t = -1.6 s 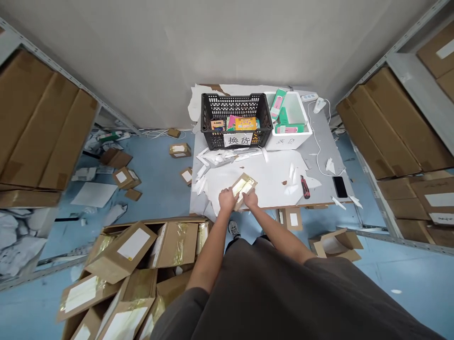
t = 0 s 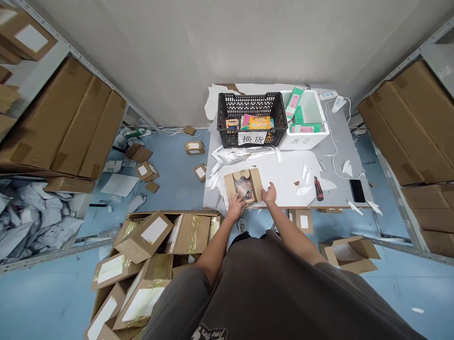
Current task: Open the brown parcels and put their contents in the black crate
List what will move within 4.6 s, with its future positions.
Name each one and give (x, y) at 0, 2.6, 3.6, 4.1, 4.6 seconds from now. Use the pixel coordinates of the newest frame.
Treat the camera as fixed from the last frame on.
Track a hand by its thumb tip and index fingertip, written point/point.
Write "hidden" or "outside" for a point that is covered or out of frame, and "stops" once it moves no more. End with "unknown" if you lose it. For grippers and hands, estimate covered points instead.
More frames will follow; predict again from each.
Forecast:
small brown cardboard parcel: (243, 187) (244, 188) (229, 184) stops
small peach printed product box: (245, 192) (243, 182) (279, 183) (279, 186) (276, 186)
translucent white wrapping bag: (243, 185) (242, 179) (277, 172) (278, 177) (271, 177)
left hand: (245, 208)/(248, 205) (244, 203)/(248, 204) (278, 190)/(279, 182) (278, 186)/(278, 186) unknown
right hand: (263, 188)/(268, 182) (241, 186)/(244, 180) (278, 181)/(278, 180) (281, 188)/(279, 184) (281, 187)/(280, 181)

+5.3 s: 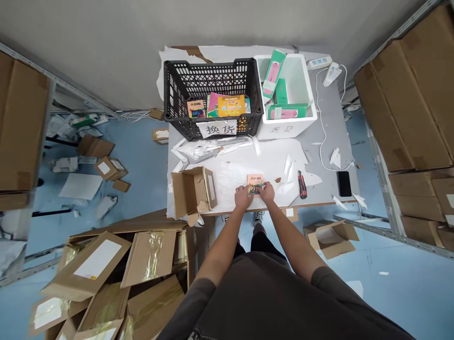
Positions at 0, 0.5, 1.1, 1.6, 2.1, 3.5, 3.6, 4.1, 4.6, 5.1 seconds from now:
small peach printed product box: (255, 184) (252, 185) (249, 167) (240, 148) (246, 138) (244, 126) (244, 127) (237, 135) (236, 110) (198, 106)
left hand: (250, 195)/(248, 186) (254, 192)/(247, 187) (244, 184)/(242, 174) (229, 191)/(216, 162) (240, 188)/(235, 165) (258, 196)/(243, 159) unknown
right hand: (258, 186)/(263, 184) (271, 184)/(273, 185) (256, 185)/(261, 170) (246, 188)/(247, 166) (256, 190)/(264, 167) (251, 204)/(252, 175) (245, 208)/(243, 183) (240, 193)/(242, 170) (225, 148)/(225, 122) (195, 100)/(193, 77)

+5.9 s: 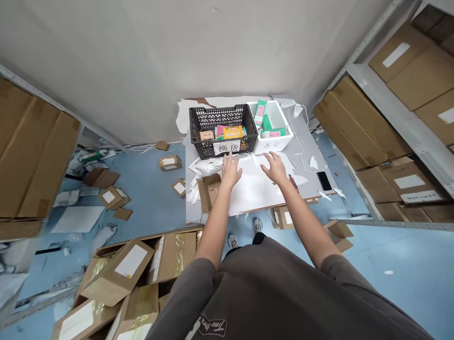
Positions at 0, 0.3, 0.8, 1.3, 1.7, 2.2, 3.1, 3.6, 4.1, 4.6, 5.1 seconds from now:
small brown cardboard parcel: (209, 193) (209, 193) (209, 193) (209, 193) (217, 194) (224, 193) (337, 208) (338, 200) stops
translucent white wrapping bag: (245, 184) (245, 184) (247, 188) (217, 183) (212, 191) (220, 191) (376, 207) hidden hidden hidden hidden
left hand: (240, 170)/(238, 156) (245, 193)/(243, 184) (245, 199)/(249, 198) (212, 203)/(213, 193) (215, 216)/(215, 208) (217, 217)/(220, 214) (346, 221)/(348, 220) (337, 209)/(341, 201) (291, 213)/(288, 201) (294, 200)/(293, 186) (328, 181)/(328, 171)
right hand: (261, 165)/(262, 154) (257, 193)/(256, 184) (254, 196)/(251, 197) (224, 185)/(218, 181) (215, 204)/(210, 194) (232, 210)/(231, 206) (358, 231)/(359, 226) (372, 222)/(376, 214) (327, 199)/(326, 187) (329, 201)/(333, 188) (344, 184)/(347, 176)

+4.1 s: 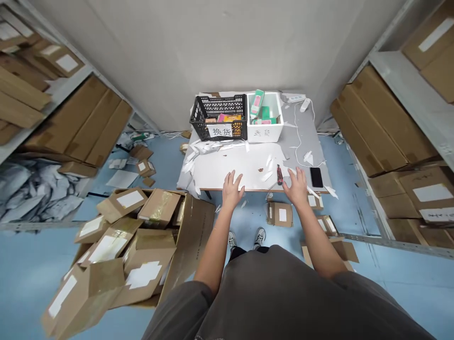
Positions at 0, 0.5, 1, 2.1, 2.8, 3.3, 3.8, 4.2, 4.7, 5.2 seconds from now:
left hand: (243, 186)/(243, 175) (250, 175)/(252, 162) (306, 171)/(309, 162) (304, 173)/(304, 165) (305, 172)/(304, 163) (308, 166)/(306, 157) (294, 161)/(295, 149) (245, 162)/(241, 145) (112, 224)/(87, 217) (73, 329)/outside
right hand: (285, 182)/(288, 170) (287, 184)/(293, 171) (326, 179)/(333, 171) (313, 176)/(322, 173) (317, 171)/(322, 172) (329, 168)/(332, 167) (327, 161)/(332, 156) (275, 157)/(281, 143) (149, 189)/(141, 173) (84, 265)/(61, 261)

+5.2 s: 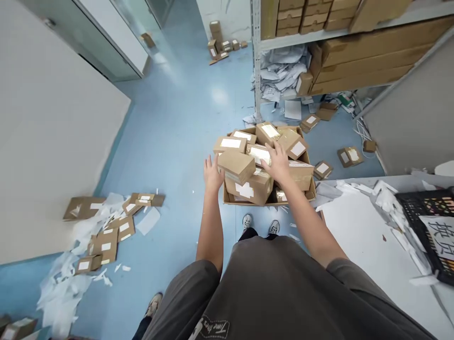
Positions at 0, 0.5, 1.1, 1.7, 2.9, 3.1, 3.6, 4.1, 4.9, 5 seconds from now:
oblong taped brown parcel: (236, 166) (234, 167) (234, 160) (233, 160) (368, 227) (387, 253) (371, 255) (368, 255) (373, 253) (373, 253)
left hand: (223, 170)/(217, 154) (224, 176)/(222, 160) (224, 175)/(221, 167) (223, 167)/(214, 154) (340, 217)/(352, 210) (360, 236)/(377, 235) (352, 239)/(363, 239) (353, 241)/(368, 238) (366, 239)/(372, 236) (365, 240)/(368, 239)
right hand: (262, 160)/(265, 144) (237, 179)/(243, 167) (245, 174)/(247, 159) (244, 170)/(252, 153) (362, 248)/(379, 247) (375, 272)/(387, 272) (362, 275)/(375, 275) (360, 271)/(371, 276) (377, 276)/(389, 278) (370, 273)/(383, 274)

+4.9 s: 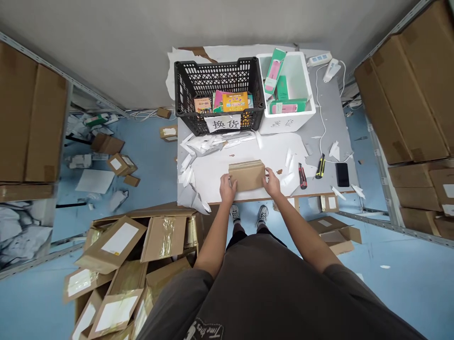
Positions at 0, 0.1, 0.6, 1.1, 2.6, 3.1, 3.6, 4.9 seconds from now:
left hand: (235, 181)/(233, 174) (236, 181)/(235, 176) (236, 181)/(235, 171) (234, 169)/(227, 164) (236, 193)/(235, 180) (239, 185)/(235, 172) (235, 185)/(235, 173) (237, 185)/(230, 175)
right hand: (263, 179)/(264, 168) (262, 183)/(262, 172) (260, 178)/(259, 171) (265, 167)/(266, 159) (262, 189)/(258, 179) (260, 178)/(261, 168) (258, 185)/(258, 176) (258, 189)/(264, 176)

